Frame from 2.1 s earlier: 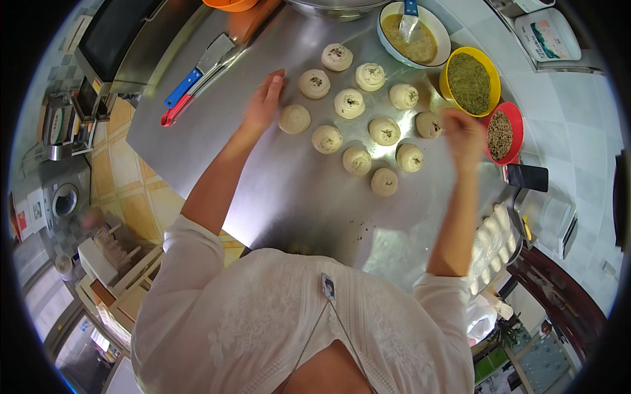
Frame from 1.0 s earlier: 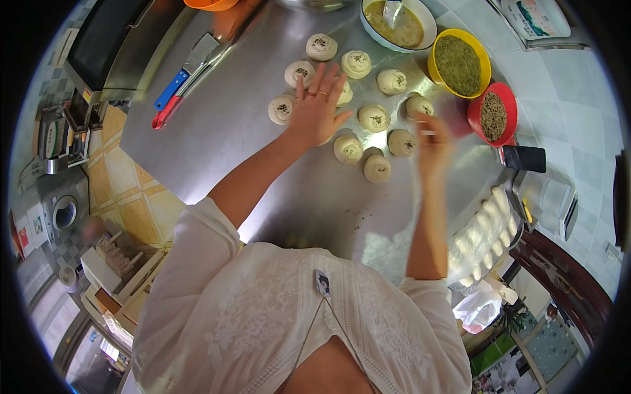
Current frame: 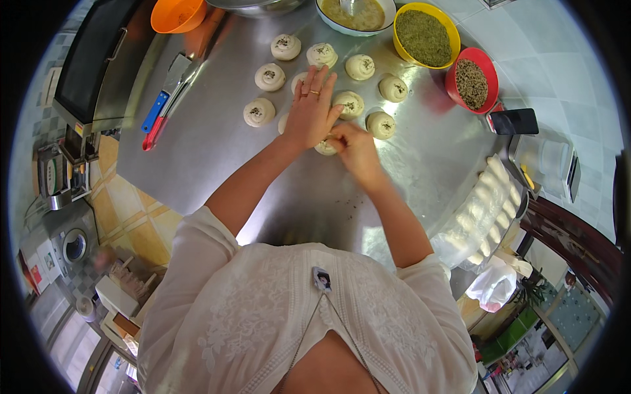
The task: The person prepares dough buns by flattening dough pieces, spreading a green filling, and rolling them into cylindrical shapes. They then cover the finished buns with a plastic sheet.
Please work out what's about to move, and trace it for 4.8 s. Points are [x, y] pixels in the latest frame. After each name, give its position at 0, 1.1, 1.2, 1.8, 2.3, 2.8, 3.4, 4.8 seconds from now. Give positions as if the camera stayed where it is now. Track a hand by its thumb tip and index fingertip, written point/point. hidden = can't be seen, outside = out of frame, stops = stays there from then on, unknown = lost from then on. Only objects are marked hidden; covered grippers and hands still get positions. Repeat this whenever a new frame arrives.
left hand: [339, 108]/[334, 76] [326, 190]/[325, 160] [347, 167]/[348, 132] [389, 148]/[399, 117] [284, 82]/[287, 66] [317, 111]/[317, 75] [366, 94]/[373, 65] [405, 193]/[439, 181]
right hand: [334, 138]/[334, 134] [364, 160]/[359, 149] [373, 159]/[371, 147] [470, 86]/[470, 85] [293, 125]/[291, 120] [463, 92]/[465, 92] [463, 93]/[464, 92] [435, 240]/[446, 236]

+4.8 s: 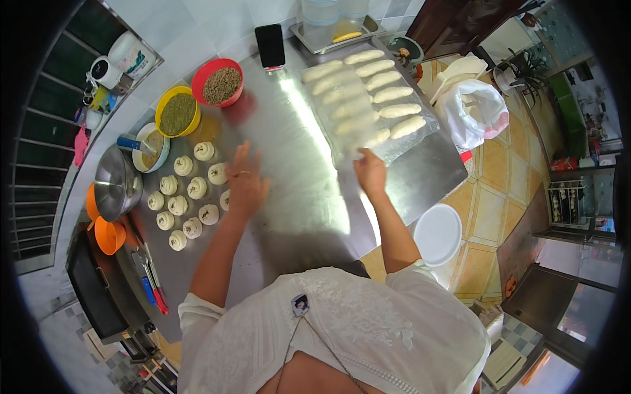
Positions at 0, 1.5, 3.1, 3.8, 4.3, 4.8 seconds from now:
translucent plastic sheet: [357, 108] [359, 110] [167, 168] [137, 152] [140, 153] [126, 189]
left hand: [266, 181]/[260, 150] [292, 82]/[286, 69] [92, 239]/[79, 206] [65, 205]/[64, 194] [78, 211]/[74, 201] [97, 261]/[94, 256]
right hand: [353, 165]/[359, 151] [359, 190]/[366, 186] [234, 8]/outside [177, 15]/[175, 14] [168, 46]/[170, 39] [205, 116]/[202, 107]

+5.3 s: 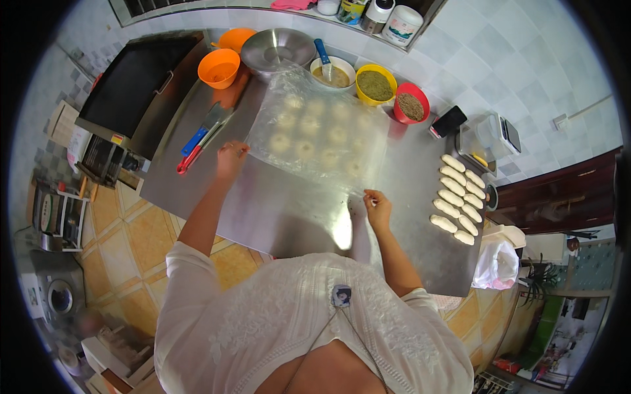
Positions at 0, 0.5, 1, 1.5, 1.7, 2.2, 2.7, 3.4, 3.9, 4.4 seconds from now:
left hand: [245, 153]/[246, 150] [293, 113]/[290, 102] [279, 126]/[270, 115] [218, 277]/[203, 271] [212, 301]/[199, 297] [219, 276]/[199, 266] [283, 235]/[263, 212] [313, 229]/[311, 202] [347, 261]/[367, 243] [373, 226]/[380, 204]
right hand: [366, 196]/[366, 190] [362, 201]/[367, 185] [349, 223]/[344, 207] [317, 198]/[307, 188] [317, 177]/[310, 168] [335, 186]/[352, 162] [377, 248]/[399, 240] [386, 217]/[403, 206] [418, 257]/[434, 253] [420, 228]/[431, 215]

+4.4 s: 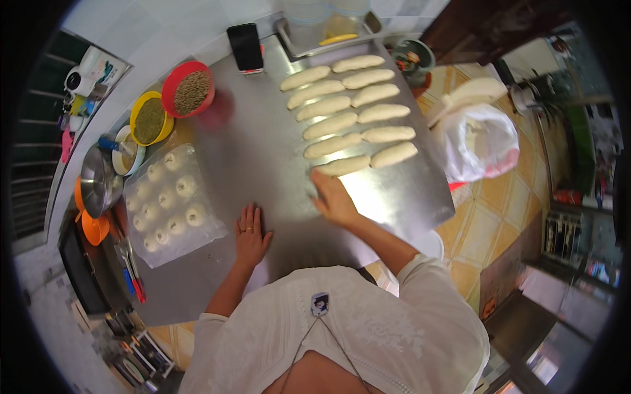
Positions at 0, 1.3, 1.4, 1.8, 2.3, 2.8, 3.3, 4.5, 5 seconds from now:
oblong dough piece: [342, 165] [263, 222] [261, 216] [267, 199] [263, 214] [266, 205] [269, 207] [287, 196] [275, 202]
left hand: [270, 231]/[256, 207] [259, 222]/[262, 218] [259, 215]/[263, 211] [261, 214]/[264, 214] [268, 217]/[268, 217] [266, 226]/[265, 230] [269, 224]/[268, 226] [277, 232]/[274, 228] [275, 233]/[270, 228]
right hand: [319, 194]/[322, 167] [265, 198]/[264, 190] [266, 192]/[267, 184] [265, 170]/[269, 165] [242, 191]/[240, 165] [238, 209]/[237, 181] [248, 178]/[246, 152] [98, 230]/[88, 219] [227, 170]/[222, 161]

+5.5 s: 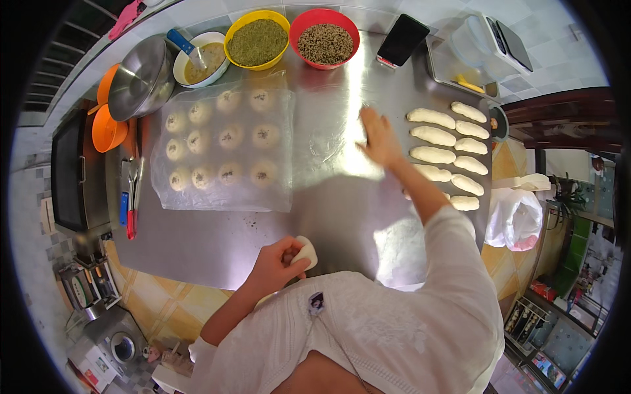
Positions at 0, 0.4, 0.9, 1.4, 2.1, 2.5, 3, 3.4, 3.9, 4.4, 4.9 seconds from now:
oblong dough piece: [306, 253] [315, 232] [336, 202] [332, 209] [346, 203] [346, 204] [346, 203] [343, 197] [334, 212] [345, 207] [344, 204]
left hand: [307, 262]/[305, 254] [315, 235]/[313, 228] [323, 215]/[322, 214] [324, 217]/[322, 217] [329, 223]/[324, 226] [331, 224]/[328, 225] [328, 222]/[324, 223] [321, 216]/[321, 216] [321, 221]/[322, 221] [324, 228]/[323, 228] [325, 227]/[323, 224]
right hand: [353, 142]/[359, 113] [321, 196]/[312, 175] [350, 167]/[362, 145] [314, 182]/[327, 154] [239, 96]/[225, 62] [222, 70]/[210, 61] [267, 82]/[254, 66] [329, 223]/[330, 206] [323, 173]/[314, 154] [272, 48]/[272, 45] [326, 120]/[327, 119]

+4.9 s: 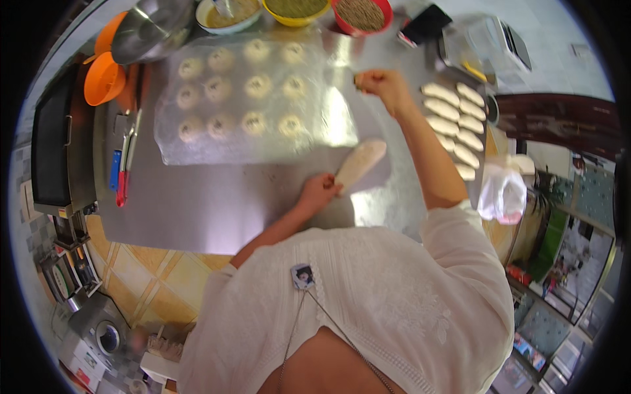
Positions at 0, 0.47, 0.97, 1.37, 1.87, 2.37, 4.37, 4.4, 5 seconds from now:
left hand: [341, 186]/[337, 185] [329, 181]/[330, 178] [327, 181]/[328, 177] [323, 180]/[326, 178] [320, 177]/[325, 181] [325, 183]/[333, 190] [328, 184]/[326, 183] stops
right hand: [357, 81]/[355, 80] [357, 168]/[364, 151] [351, 178]/[358, 160] [362, 167]/[360, 156] [335, 204]/[337, 184] [340, 82]/[334, 77] [373, 143]/[375, 133] [374, 143]/[377, 129] [379, 138]/[383, 123]

